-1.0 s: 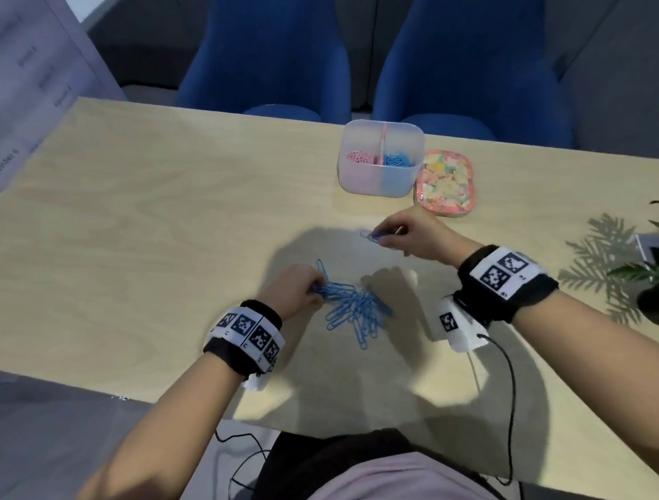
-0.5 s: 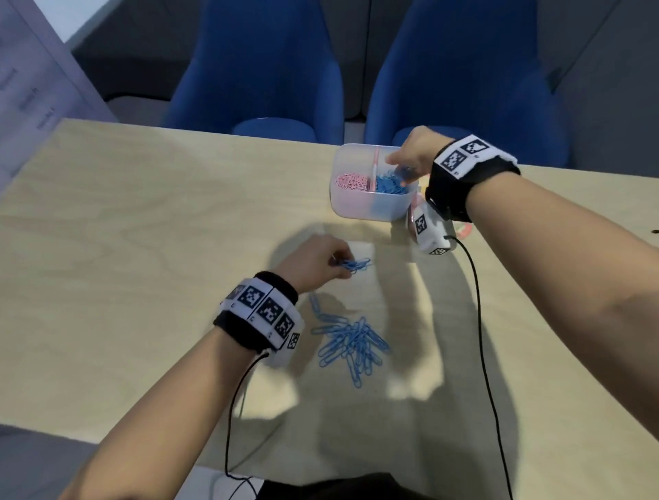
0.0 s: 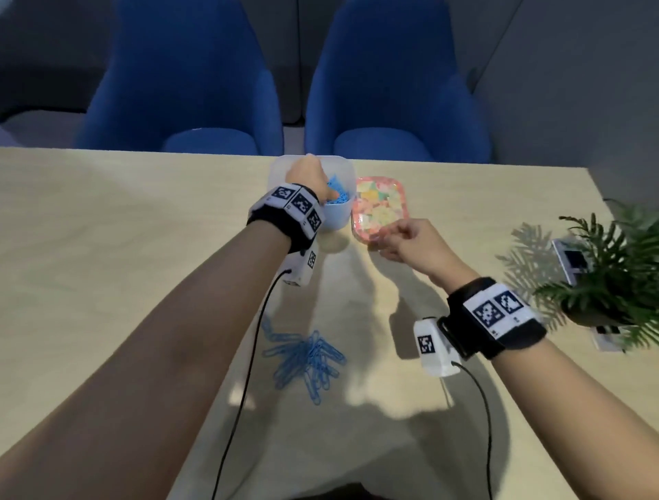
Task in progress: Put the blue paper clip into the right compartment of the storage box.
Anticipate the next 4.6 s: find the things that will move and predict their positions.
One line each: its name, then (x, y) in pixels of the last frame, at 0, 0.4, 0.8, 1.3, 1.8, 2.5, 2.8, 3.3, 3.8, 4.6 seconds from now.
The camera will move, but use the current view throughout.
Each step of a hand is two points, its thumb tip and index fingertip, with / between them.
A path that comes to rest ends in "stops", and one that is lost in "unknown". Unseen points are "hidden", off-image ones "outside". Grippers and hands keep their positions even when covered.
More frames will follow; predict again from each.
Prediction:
pile of blue paper clips: (305, 358) (305, 358) (304, 359) (305, 356) (316, 347) (332, 188) hidden hidden hidden hidden
small bunch of blue paper clips: hidden hidden hidden hidden hidden (316, 293) (330, 195) hidden hidden hidden
small bunch of blue paper clips: hidden hidden hidden hidden hidden (283, 358) (283, 358) (283, 358) (291, 357) (319, 339)
blue paper clip: hidden hidden hidden hidden hidden (345, 372) (345, 372) (345, 372) (343, 364) (373, 340)
left hand: (339, 194)/(323, 187) (280, 256)/(280, 260) (292, 341)/(296, 335) (299, 381)/(300, 343) (297, 352)/(301, 341) (307, 298)/(310, 288) (319, 210)/(328, 201) (330, 217)/(331, 221) (286, 357)/(278, 352) (321, 351)/(314, 327)
right hand: (387, 240)/(379, 240) (377, 334)/(374, 328) (306, 380)/(308, 339) (298, 390)/(313, 337) (337, 344)/(331, 339) (334, 171)/(331, 174) (369, 178)/(352, 180) (391, 318)/(383, 323) (346, 369)/(348, 367) (376, 341)/(373, 339)

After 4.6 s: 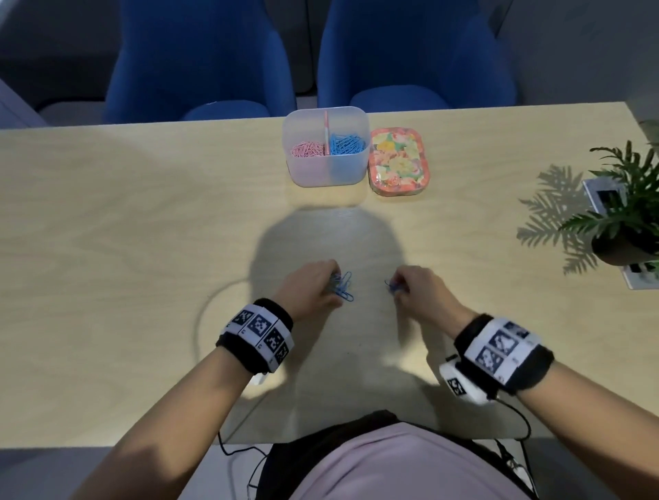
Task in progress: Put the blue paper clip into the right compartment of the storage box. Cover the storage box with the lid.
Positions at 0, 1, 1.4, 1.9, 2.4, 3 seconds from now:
translucent two-compartment storage box: (326, 146) (326, 146) (333, 145) (326, 169) (329, 188) (327, 195)
colorful lid with pink rim: (397, 161) (397, 161) (394, 150) (401, 114) (332, 153) (324, 159)
small bunch of blue paper clips: (341, 286) (344, 134) hidden hidden hidden hidden
left hand: (344, 297)/(336, 276) (342, 139)/(338, 134) (306, 118)/(312, 108) (285, 170)/(281, 142) (278, 143)/(282, 153) (286, 141)/(300, 145)
right hand: (397, 286)/(393, 286) (407, 176)/(434, 188) (401, 177)/(424, 172) (458, 77)/(447, 68) (363, 122)/(363, 133) (362, 135)/(362, 140)

